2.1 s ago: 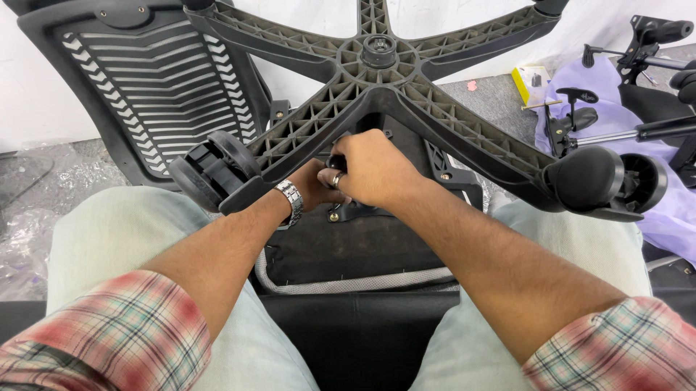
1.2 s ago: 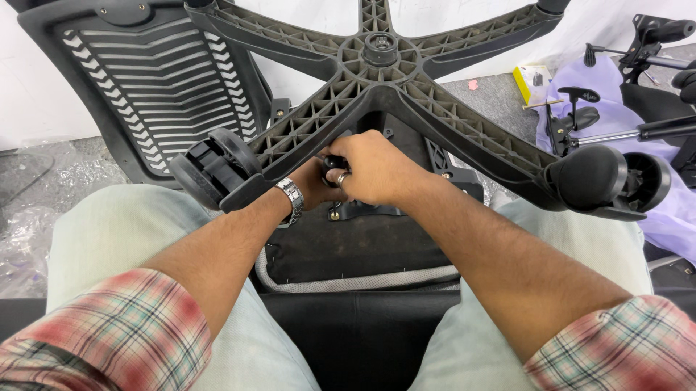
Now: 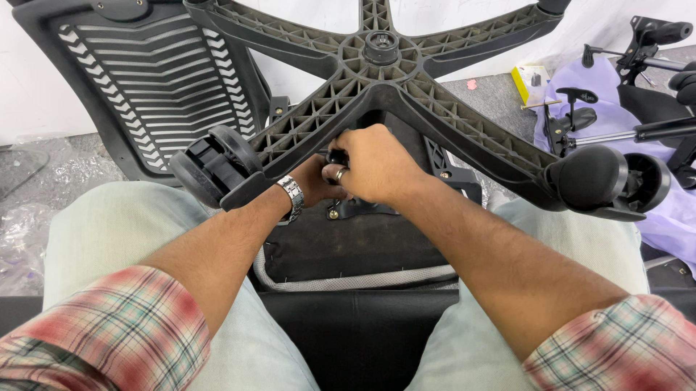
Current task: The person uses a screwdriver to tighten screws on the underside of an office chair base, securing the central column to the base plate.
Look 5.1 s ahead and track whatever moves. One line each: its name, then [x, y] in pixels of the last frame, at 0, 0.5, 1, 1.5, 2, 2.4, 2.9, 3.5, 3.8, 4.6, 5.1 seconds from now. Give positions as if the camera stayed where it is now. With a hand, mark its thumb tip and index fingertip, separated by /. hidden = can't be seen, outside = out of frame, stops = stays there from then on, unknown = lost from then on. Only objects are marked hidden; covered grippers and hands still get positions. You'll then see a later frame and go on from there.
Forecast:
left hand: [352, 195]/[343, 185] [352, 199]/[337, 193] [353, 199]/[348, 177] [352, 197]/[348, 154] [353, 199]/[343, 180] [351, 199]/[341, 183] [352, 200]/[345, 173] [357, 195]/[351, 150] [352, 196]/[335, 183] [347, 195]/[338, 179] [349, 197]/[339, 188]
right hand: [327, 176]/[335, 155] [325, 176]/[342, 162] [322, 180]/[324, 152] [335, 180]/[323, 159] [331, 178]/[325, 151] [325, 179]/[340, 161] [329, 179]/[318, 150] [336, 179]/[326, 154] [324, 175]/[345, 158] [322, 176]/[329, 154] [323, 179]/[346, 166]

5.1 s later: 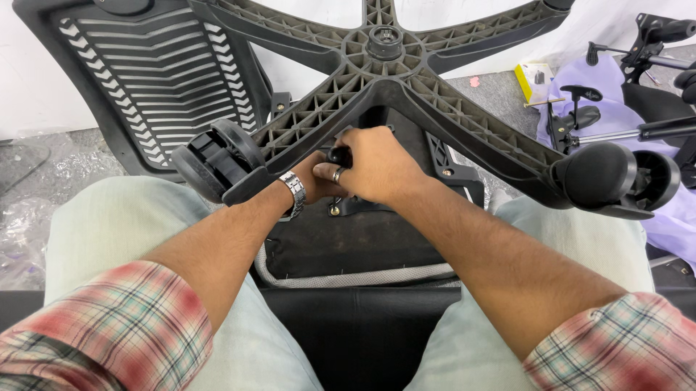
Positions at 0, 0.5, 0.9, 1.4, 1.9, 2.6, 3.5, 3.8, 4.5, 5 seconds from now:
left hand: [350, 194]/[340, 185] [350, 196]/[339, 179] [355, 196]/[348, 165] [351, 197]/[342, 186] [350, 195]/[342, 184] [349, 192]/[338, 182] [349, 194]/[341, 183] [350, 192]/[344, 175] [349, 196]/[347, 176] [354, 192]/[349, 155]
right hand: [325, 175]/[347, 162] [324, 176]/[329, 151] [335, 177]/[329, 153] [322, 174]/[342, 154] [324, 174]/[338, 159] [323, 172]/[339, 151] [329, 175]/[323, 146] [322, 175]/[326, 151] [323, 178]/[331, 150] [336, 175]/[325, 151]

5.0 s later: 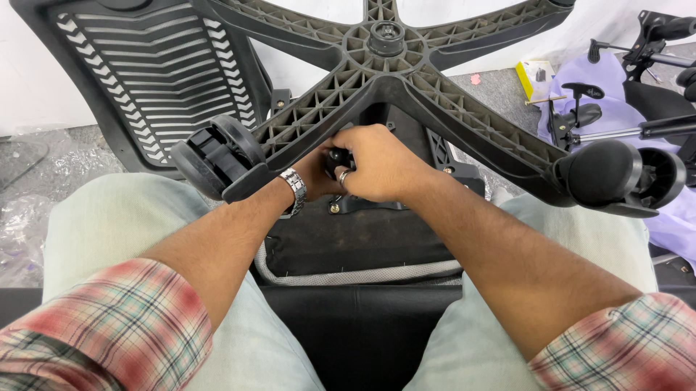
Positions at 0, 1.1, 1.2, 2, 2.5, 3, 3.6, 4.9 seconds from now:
black-handled screwdriver: [337, 164] [342, 158] [343, 158] [336, 165] [338, 161] [319, 165] hidden hidden
left hand: [355, 190]/[350, 153] [352, 190]/[341, 181] [350, 191]/[337, 182] [352, 193]/[346, 169] [348, 185]/[339, 167] [342, 160]/[326, 146] [337, 185]/[322, 178] [308, 186]/[294, 182]
right hand: [337, 173]/[325, 149] [329, 167]/[341, 144] [334, 168]/[337, 144] [344, 180]/[325, 145] [335, 178]/[329, 146] [356, 179]/[359, 162] [340, 210]/[337, 194] [340, 213]/[335, 211]

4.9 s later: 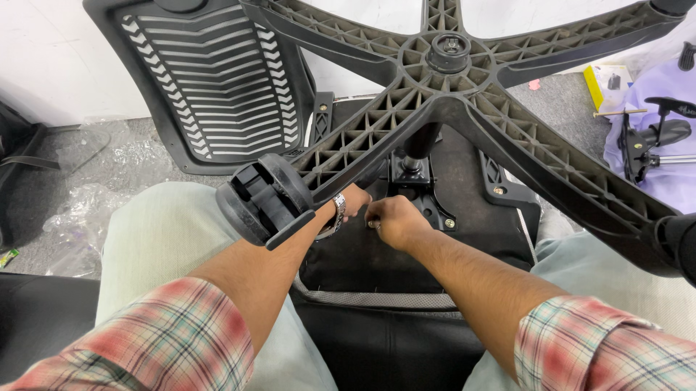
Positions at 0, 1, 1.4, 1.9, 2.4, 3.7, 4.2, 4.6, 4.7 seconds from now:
left hand: [341, 194]/[326, 188] [340, 194]/[325, 190] [339, 193]/[324, 189] [377, 194]/[362, 190] [370, 193]/[357, 190] [374, 193]/[360, 189] [335, 192]/[321, 188] [371, 195]/[358, 188] [375, 195]/[362, 188]

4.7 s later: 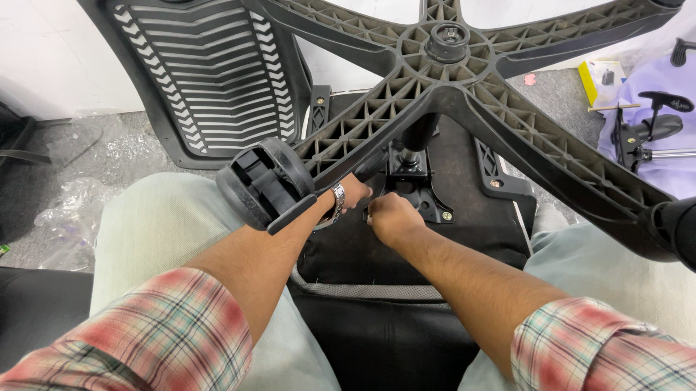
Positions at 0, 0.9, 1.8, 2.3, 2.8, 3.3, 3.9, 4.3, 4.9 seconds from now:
black-handled screwdriver: [347, 195] [346, 190] [344, 216] [347, 215] [345, 213] [367, 213] [381, 240] [442, 287] [599, 354]
brass screw with washer: [370, 218] [375, 203] [390, 194] [390, 193] [391, 195] [402, 206] [419, 238] [503, 268] outside
left hand: [373, 192]/[360, 184] [372, 194]/[359, 184] [384, 192]/[373, 201] [385, 191]/[373, 200] [388, 195]/[365, 201] [397, 210]/[380, 219] [417, 243]/[397, 252] [500, 269]/[468, 281] outside/[656, 362]
right hand: [370, 220]/[373, 221] [379, 191]/[370, 195] [399, 201]/[378, 180] [393, 192]/[381, 178] [403, 196]/[392, 163] [403, 206]/[397, 181] [426, 240]/[417, 236] [522, 274]/[508, 261] outside

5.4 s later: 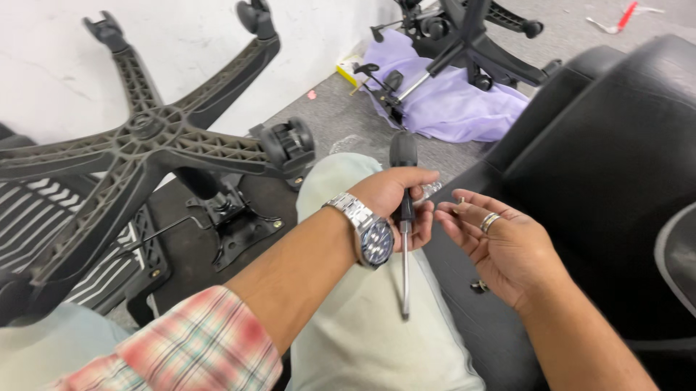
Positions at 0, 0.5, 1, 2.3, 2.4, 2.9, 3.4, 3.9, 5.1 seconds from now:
black-handled screwdriver: [406, 217] [456, 238] [472, 265] [467, 250] [467, 246] [435, 226] [337, 230] [331, 201] [297, 195]
brass screw with washer: [459, 203] [498, 255] [496, 284] hidden hidden hidden hidden hidden hidden
left hand: [433, 170]/[412, 189] [487, 200]/[474, 214] [511, 239]/[486, 250] [504, 217]/[494, 230] [500, 210]/[490, 223] [452, 155]/[460, 192] [343, 169]/[361, 211] [288, 180]/[312, 203] [277, 231]/[276, 239]
right hand: [467, 204]/[456, 196] [511, 242]/[500, 241] [504, 279]/[507, 269] [501, 228]/[492, 231] [498, 216]/[481, 219] [438, 184]/[424, 200] [332, 193]/[335, 208] [336, 161]/[338, 186] [293, 158]/[305, 162]

